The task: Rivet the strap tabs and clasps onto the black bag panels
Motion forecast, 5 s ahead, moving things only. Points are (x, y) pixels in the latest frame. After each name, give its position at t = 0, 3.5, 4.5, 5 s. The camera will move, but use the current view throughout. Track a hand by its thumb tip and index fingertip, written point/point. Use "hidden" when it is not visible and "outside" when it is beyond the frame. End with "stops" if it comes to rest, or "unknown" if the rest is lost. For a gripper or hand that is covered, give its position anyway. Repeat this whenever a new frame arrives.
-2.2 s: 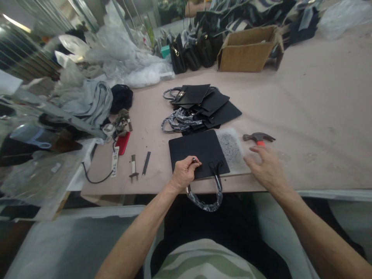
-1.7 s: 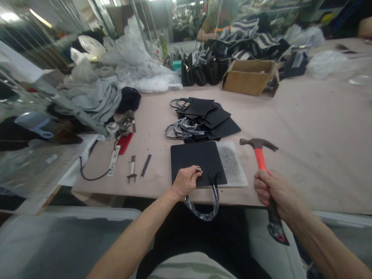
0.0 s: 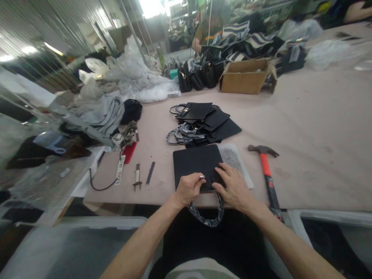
black bag panel with handle and clasp: (195, 111) (197, 111) (197, 156) (199, 159)
thin round metal punch: (201, 177) (167, 165) stops
left hand: (205, 181)/(208, 181) (181, 116)/(185, 112) (206, 193)/(209, 180) (218, 195)/(220, 186)
right hand: (218, 180)/(219, 167) (222, 163)/(222, 156) (224, 163)/(222, 159) (227, 167)/(225, 161)

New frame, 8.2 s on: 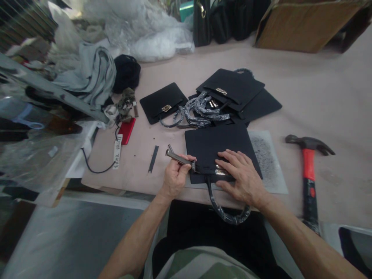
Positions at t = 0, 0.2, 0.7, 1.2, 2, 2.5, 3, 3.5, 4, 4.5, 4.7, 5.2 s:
two-pronged metal punch: (181, 159) (181, 160) (189, 160) (184, 167) (180, 181) (179, 181) (182, 174) (186, 169) (191, 164) (188, 166) (191, 165) (195, 164)
left hand: (191, 163)/(191, 160) (191, 164)/(191, 161) (197, 166)/(196, 162) (195, 171)/(194, 168) (191, 179)/(190, 175) (190, 178)/(189, 175) (191, 175)/(191, 172) (195, 172)/(196, 170) (198, 170)/(201, 169) (198, 170)/(200, 169) (199, 171)/(201, 169) (200, 172)/(204, 170)
right hand: (217, 180)/(216, 162) (217, 180)/(216, 162) (217, 180)/(216, 162) (217, 181)/(216, 162) (205, 163)/(209, 164) (198, 163)/(204, 161) (199, 163)/(202, 160) (202, 155)/(203, 154) (204, 154)/(205, 154) (240, 163)/(240, 161) (239, 163)/(238, 161) (281, 169)/(286, 163)

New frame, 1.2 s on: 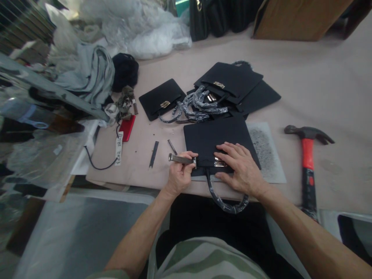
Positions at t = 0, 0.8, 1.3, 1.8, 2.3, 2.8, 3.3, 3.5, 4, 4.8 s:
red-handled claw hammer: (308, 164) (308, 164) (308, 164) (308, 164) (308, 164) (308, 164) (308, 164) (308, 164) (308, 164) (331, 177)
two-pronged metal punch: (183, 160) (179, 173) (178, 173) (181, 166) (185, 161) (190, 156) (187, 158) (190, 158) (194, 157) (197, 158)
left hand: (194, 162)/(193, 160) (190, 170)/(189, 167) (189, 169)/(188, 167) (190, 166)/(190, 163) (194, 164)/(195, 162) (197, 162)/(200, 161) (196, 162)/(198, 160) (198, 162)/(199, 161) (199, 164)/(202, 161) (199, 166)/(201, 167)
right hand: (216, 172)/(215, 155) (204, 156)/(208, 157) (197, 156)/(203, 154) (198, 156)/(201, 153) (200, 148)/(201, 147) (202, 147)/(203, 147) (238, 154)/(238, 152) (237, 154)/(236, 152) (279, 159)/(284, 152) (316, 165)/(318, 174)

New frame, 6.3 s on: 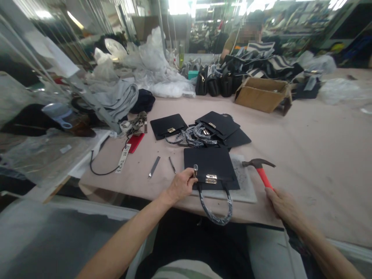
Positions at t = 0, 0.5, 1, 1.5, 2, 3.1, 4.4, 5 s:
red-handled claw hammer: (267, 184) (262, 183) (262, 183) (262, 183) (262, 183) (262, 183) (263, 188) (316, 185)
two-pronged metal punch: (195, 170) (195, 177) (208, 167) (217, 169) (215, 166) (226, 178) (231, 178) (233, 178)
left hand: (194, 178)/(197, 177) (195, 179)/(197, 177) (210, 175)/(212, 173) (219, 178)/(221, 176) (219, 175)/(219, 173) (225, 183)/(228, 182) (227, 184)/(231, 184) (227, 186)/(231, 185)
right hand: (265, 186)/(270, 200) (236, 183)/(236, 178) (230, 190)/(232, 186) (230, 181)/(233, 183) (222, 179)/(228, 176) (223, 179)/(228, 175) (261, 206)/(265, 200) (306, 195)/(302, 208)

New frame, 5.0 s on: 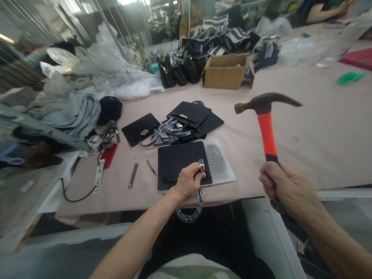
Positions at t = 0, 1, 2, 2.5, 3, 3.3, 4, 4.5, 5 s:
red-handled claw hammer: (270, 151) (248, 187) (250, 162) stops
two-pronged metal punch: (202, 166) (204, 167) (168, 152) (134, 174) (138, 169) (138, 175) stops
left hand: (202, 174)/(205, 172) (202, 174)/(205, 174) (175, 152)/(177, 156) (136, 184)/(134, 188) (139, 175)/(136, 178) (163, 181)/(164, 178) (161, 194)/(170, 197) (164, 197)/(168, 182) (166, 191)/(170, 179)
right hand: (262, 163)/(263, 176) (269, 205)/(285, 214) (204, 177)/(201, 170) (200, 174)/(197, 172) (200, 174)/(196, 173) (203, 177)/(196, 176) (206, 178)/(201, 183) (208, 186)/(193, 174) (206, 183)/(198, 171)

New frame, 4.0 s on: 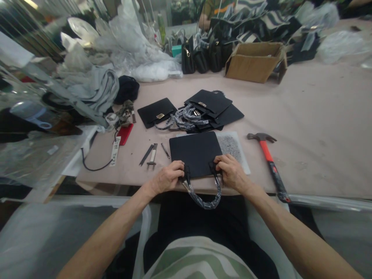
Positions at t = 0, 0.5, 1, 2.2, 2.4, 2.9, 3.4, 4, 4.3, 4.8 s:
flat dark metal punch: (146, 155) (146, 155) (146, 155) (146, 155) (147, 149) (140, 148) (177, 148) (187, 154) (189, 155) (191, 155)
left hand: (177, 175)/(185, 179) (179, 178)/(185, 165) (181, 173)/(186, 163) (143, 154)/(144, 153) (146, 156)/(144, 155) (146, 154)/(142, 154) (184, 151)/(180, 149) (192, 157)/(193, 155) (194, 158)/(196, 157) (195, 158)/(198, 158)
right hand: (222, 167)/(216, 171) (224, 175)/(210, 161) (221, 172)/(215, 159) stops

